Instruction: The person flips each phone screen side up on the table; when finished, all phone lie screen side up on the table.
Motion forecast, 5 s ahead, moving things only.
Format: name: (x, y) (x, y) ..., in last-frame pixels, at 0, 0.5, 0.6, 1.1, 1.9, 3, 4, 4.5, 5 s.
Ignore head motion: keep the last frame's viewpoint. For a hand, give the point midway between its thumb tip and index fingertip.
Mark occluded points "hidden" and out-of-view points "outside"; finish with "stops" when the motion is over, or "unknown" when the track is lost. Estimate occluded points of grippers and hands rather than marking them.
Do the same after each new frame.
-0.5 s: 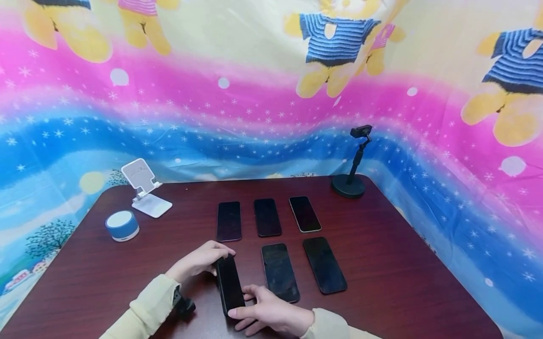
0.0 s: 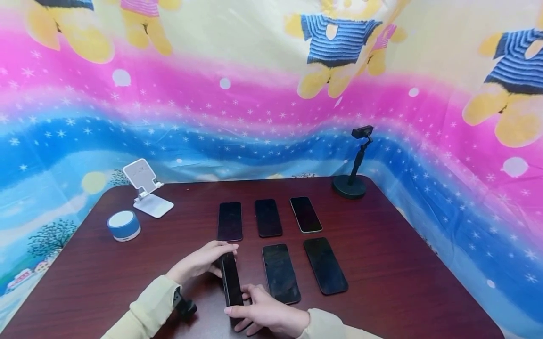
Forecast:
left hand: (233, 250) (225, 243) (226, 244) (230, 247) (226, 251) (215, 254) stops
right hand: (226, 300) (227, 299) (227, 300) (230, 293) (236, 292) (237, 298) (240, 293) (241, 293) unknown

